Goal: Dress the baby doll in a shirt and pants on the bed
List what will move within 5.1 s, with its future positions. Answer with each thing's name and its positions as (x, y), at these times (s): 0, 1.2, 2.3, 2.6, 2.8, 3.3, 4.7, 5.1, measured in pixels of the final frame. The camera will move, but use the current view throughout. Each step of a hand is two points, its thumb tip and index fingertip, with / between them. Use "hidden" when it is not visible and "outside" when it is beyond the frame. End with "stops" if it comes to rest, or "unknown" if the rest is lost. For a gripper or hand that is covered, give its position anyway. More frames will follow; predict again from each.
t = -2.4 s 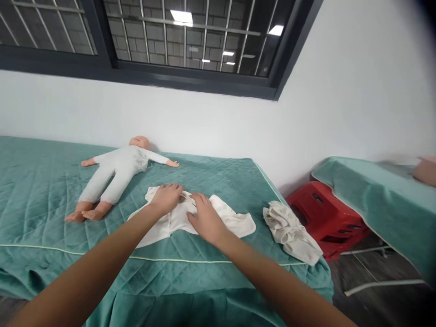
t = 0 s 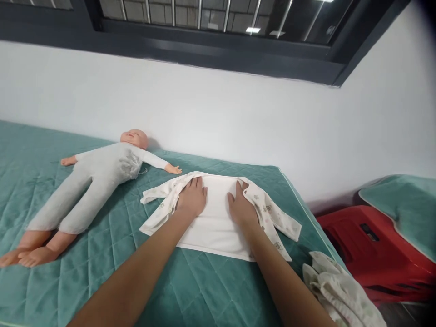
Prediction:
white patterned baby shirt: (217, 214) (204, 216) (220, 219) (218, 220) (217, 219) (217, 219) (204, 218) (212, 218)
left hand: (206, 187)/(202, 176) (169, 229)/(178, 213) (162, 204)/(162, 189) (150, 196)/(151, 188) (143, 192)/(152, 181) (136, 192)/(147, 179) (155, 222)/(156, 215) (153, 223)/(156, 213)
right hand: (231, 192)/(239, 180) (218, 241)/(217, 221) (208, 188)/(209, 178) (207, 188)/(207, 178) (208, 189)/(208, 178) (210, 188)/(210, 181) (210, 200)/(207, 188) (247, 201)/(245, 201)

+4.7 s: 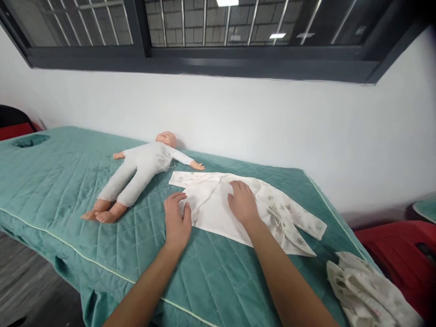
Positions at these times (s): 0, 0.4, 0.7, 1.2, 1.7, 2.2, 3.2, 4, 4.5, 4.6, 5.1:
white patterned baby shirt: (226, 208) (233, 209) (231, 209) (233, 210) (216, 201) (216, 201) (216, 201) (217, 211) (222, 212) stops
baby doll: (146, 162) (146, 162) (146, 162) (146, 162) (143, 158) (151, 158) (247, 197) (252, 208) (261, 215) (262, 215) (258, 214)
left hand: (186, 203)/(186, 198) (184, 205)/(186, 197) (183, 206)/(186, 198) (172, 193)/(175, 185) (126, 158)/(129, 165) (137, 154)/(149, 165) (227, 187)/(225, 195) (203, 178)/(204, 180) (197, 177)/(201, 177) (196, 176)/(199, 175) (215, 182)/(216, 184)
right hand: (232, 193)/(229, 183) (268, 198)/(266, 199) (262, 201)/(263, 200) (285, 187)/(286, 182) (184, 149)/(191, 146) (163, 134)/(169, 137) (255, 160)/(265, 162) (216, 177)/(220, 173) (219, 180)/(223, 177) (219, 182)/(223, 178) (214, 183)/(223, 180)

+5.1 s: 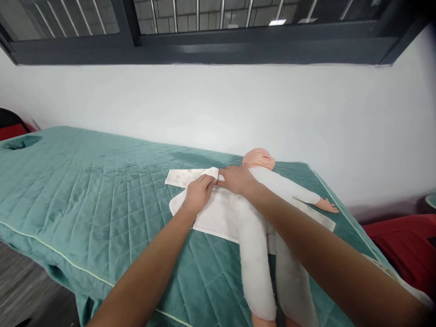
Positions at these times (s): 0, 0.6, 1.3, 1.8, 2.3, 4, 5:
white patterned baby shirt: (221, 213) (219, 210) (211, 209) (207, 189) (221, 179) (269, 231) (267, 220)
baby doll: (260, 214) (269, 209) (253, 200) (235, 196) (241, 200) (239, 197) (236, 199)
left hand: (213, 180)/(214, 182) (198, 181)/(195, 180) (209, 174)/(208, 177) (231, 156)/(229, 162) (236, 205)/(243, 193) (283, 193)/(290, 189) (278, 192)/(281, 188)
right hand: (213, 181)/(222, 178) (293, 189)/(292, 188) (275, 187)/(276, 179) (256, 188)/(258, 177) (256, 190)/(257, 177) (258, 197)/(252, 185) (307, 195)/(309, 202)

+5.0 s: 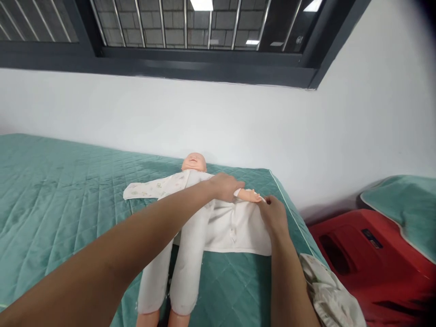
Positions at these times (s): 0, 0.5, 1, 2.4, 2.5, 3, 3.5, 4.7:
white patterned baby shirt: (225, 225) (224, 224) (224, 225) (190, 204) stops
baby doll: (191, 207) (190, 208) (189, 209) (186, 214) stops
left hand: (234, 197)/(237, 193) (232, 199)/(234, 195) (232, 202)/(232, 198) (193, 167)/(197, 165) (192, 168)/(195, 165) (163, 197)/(168, 194) (153, 244)/(154, 228) (167, 191)/(180, 193)
right hand: (258, 199)/(260, 205) (269, 194)/(277, 199) (251, 190)/(239, 183) (217, 208)/(209, 192) (217, 203)/(213, 194) (205, 210)/(210, 223) (220, 229)/(222, 230) (219, 202)/(214, 201)

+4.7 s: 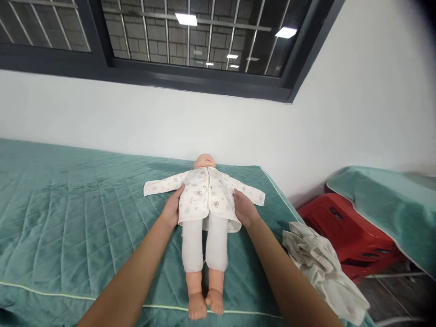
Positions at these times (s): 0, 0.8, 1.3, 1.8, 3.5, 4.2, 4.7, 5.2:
white patterned baby shirt: (208, 193) (209, 182) (209, 183) (209, 186) (201, 192) stops
baby doll: (206, 204) (207, 186) stops
white patterned baby pants: (319, 265) (319, 265) (319, 265) (319, 265) (319, 265) (285, 291) (179, 271) (217, 266)
left hand: (188, 185)/(196, 187) (191, 173)/(197, 174) (150, 172)/(156, 169) unknown
right hand: (232, 190)/(227, 190) (232, 177)/(224, 178) (256, 182)/(255, 177) (264, 183)/(274, 178) (247, 214)/(245, 214) (292, 243)/(278, 242) (211, 269)/(221, 248) (256, 218)/(235, 211)

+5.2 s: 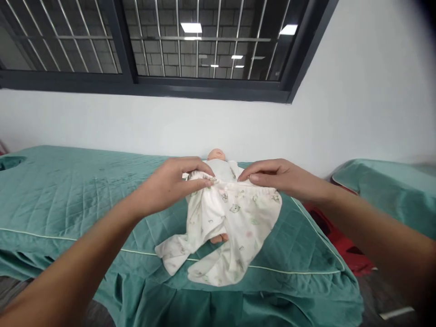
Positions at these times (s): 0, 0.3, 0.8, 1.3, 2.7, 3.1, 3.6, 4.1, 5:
white patterned baby pants: (228, 223) (206, 204) (242, 214) (233, 207) (231, 237) (218, 240) (216, 252) (217, 245) (215, 215)
left hand: (211, 180)/(212, 175) (212, 135)/(209, 142) (257, 191)/(250, 204) (253, 201)/(254, 196) (235, 208)/(242, 206) (233, 212)/(229, 213) (234, 231)/(234, 231) (240, 223)/(241, 219) (236, 179)/(228, 186)
right hand: (250, 177)/(239, 179) (262, 186)/(251, 185) (261, 179)/(255, 189) (257, 159)/(250, 163) (251, 213)/(237, 213) (237, 224)/(227, 217) (232, 236)/(228, 229) (239, 225)/(234, 215) (241, 194)/(240, 188)

